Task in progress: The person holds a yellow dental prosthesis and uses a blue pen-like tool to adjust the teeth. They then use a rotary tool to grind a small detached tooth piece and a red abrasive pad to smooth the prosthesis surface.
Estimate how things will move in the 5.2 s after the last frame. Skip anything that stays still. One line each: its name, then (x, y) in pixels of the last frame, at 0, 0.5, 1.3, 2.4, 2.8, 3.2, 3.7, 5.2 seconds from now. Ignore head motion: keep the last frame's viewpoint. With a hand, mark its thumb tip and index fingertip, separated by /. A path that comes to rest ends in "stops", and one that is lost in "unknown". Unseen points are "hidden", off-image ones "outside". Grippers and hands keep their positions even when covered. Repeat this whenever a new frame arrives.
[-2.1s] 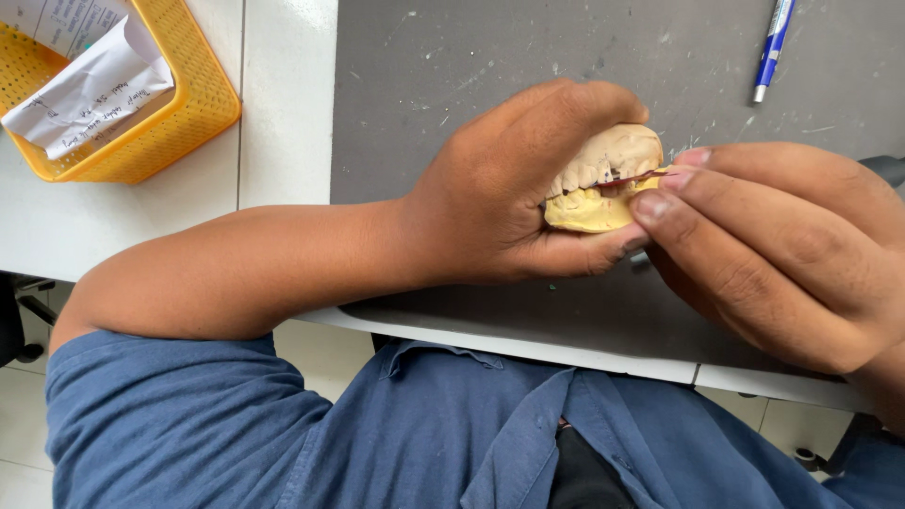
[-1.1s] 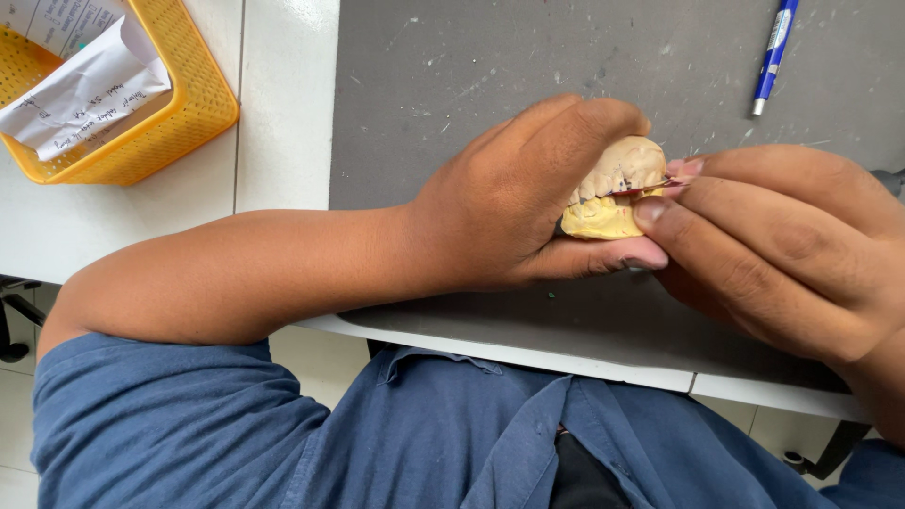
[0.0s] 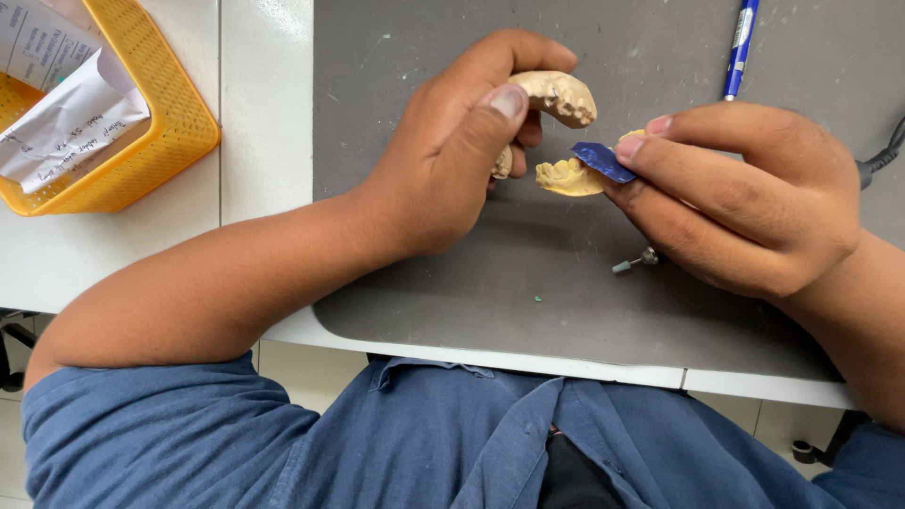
beige upper dental cast: (544, 102) (506, 115) (525, 77) stops
yellow lower dental cast: (577, 177) (598, 153) (602, 169) (571, 194) (581, 188) (619, 159) stops
red and blue articulating paper: (602, 161) (621, 144) (508, 41) stops
small tooth crown: hidden hidden (595, 171) (589, 194) (612, 169) (613, 146) (593, 144) (578, 133)
left hand: (513, 99)/(556, 73) (537, 142)/(546, 77) (527, 97)/(482, 32) (559, 215)/(555, 178) (549, 196)/(551, 163) (571, 179)/(578, 148) (583, 152)/(580, 142) (563, 147)/(574, 137)
right hand: (617, 172)/(629, 182) (642, 154)/(635, 167) (618, 183)/(609, 198) (597, 204)/(613, 185) (621, 180)/(635, 156) (622, 155)/(637, 143) (611, 159)/(606, 145) unknown

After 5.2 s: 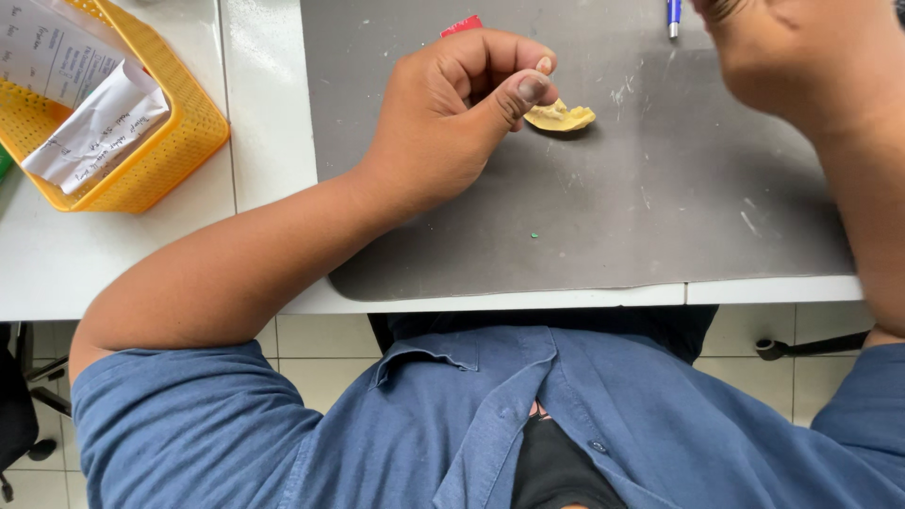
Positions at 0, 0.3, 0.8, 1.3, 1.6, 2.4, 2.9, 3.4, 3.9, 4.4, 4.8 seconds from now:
small tooth crown: (544, 65) (554, 55) (581, 75) (584, 63) (595, 61) (590, 65) (592, 70) stops
rotary grinding handpiece: hidden outside (669, 64) (665, 70) (668, 19) (647, 35) (647, 36) (647, 43) (652, 38) (649, 47) (645, 50)
left hand: (534, 78)/(543, 72) (547, 67)/(552, 59) (569, 78)/(578, 68) (576, 65)/(572, 58) (581, 76)/(575, 61) (581, 85)/(570, 65) (582, 85)/(574, 65) (583, 91)/(574, 74) (583, 96)/(572, 84) (585, 97)/(579, 73) (581, 95)/(574, 72)

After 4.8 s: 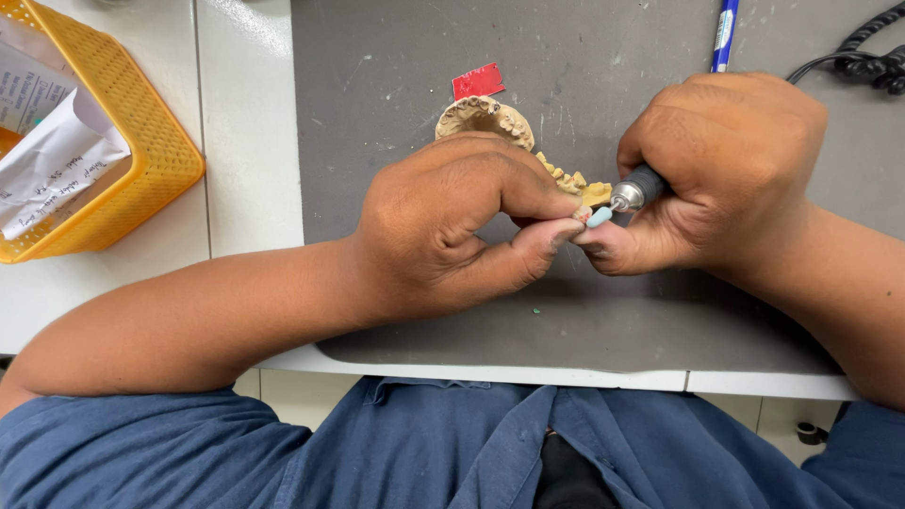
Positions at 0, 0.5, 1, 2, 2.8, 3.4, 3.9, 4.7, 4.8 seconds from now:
small tooth crown: (583, 215) (581, 220) (578, 221) (580, 223) (577, 219) (589, 232) stops
left hand: (566, 232)/(560, 210) (567, 239)/(556, 220) (566, 241)/(552, 221) (565, 239)/(551, 223) (561, 240)/(546, 224) (570, 248)/(567, 225) stops
right hand: (564, 223)/(650, 165) (564, 232)/(647, 168) (562, 231)/(650, 168) (562, 234)/(658, 170) (563, 233)/(667, 165) (570, 250)/(665, 171) stops

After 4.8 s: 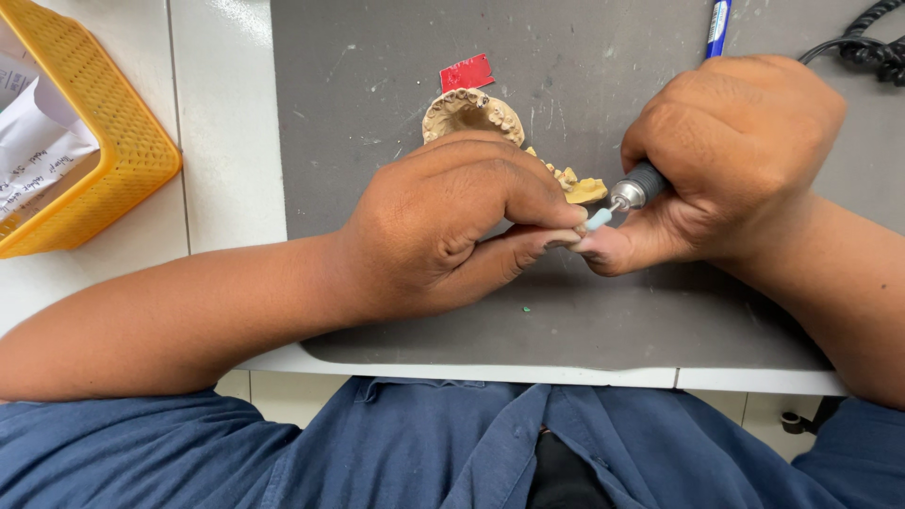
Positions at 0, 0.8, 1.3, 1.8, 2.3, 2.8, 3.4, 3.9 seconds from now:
small tooth crown: (581, 229) (588, 220) (587, 221) (587, 217) (587, 212) (584, 194) (582, 193) (584, 223)
rotary grinding handpiece: (641, 184) (643, 188) (647, 176) (646, 183) (646, 174) (690, 236) (699, 238) (676, 194)
left hand: (558, 240)/(566, 215) (569, 236)/(559, 217) (565, 231)/(554, 217) (567, 235)/(562, 210) (569, 226)/(568, 203) (566, 212)/(562, 206) (566, 209)/(571, 195) (567, 243)/(562, 206)
right hand: (559, 240)/(655, 162) (564, 235)/(654, 162) (567, 237)/(657, 159) (563, 235)/(658, 157) (566, 227)/(659, 155) (585, 197)/(606, 169) (585, 207)/(590, 168) (582, 241)/(663, 171)

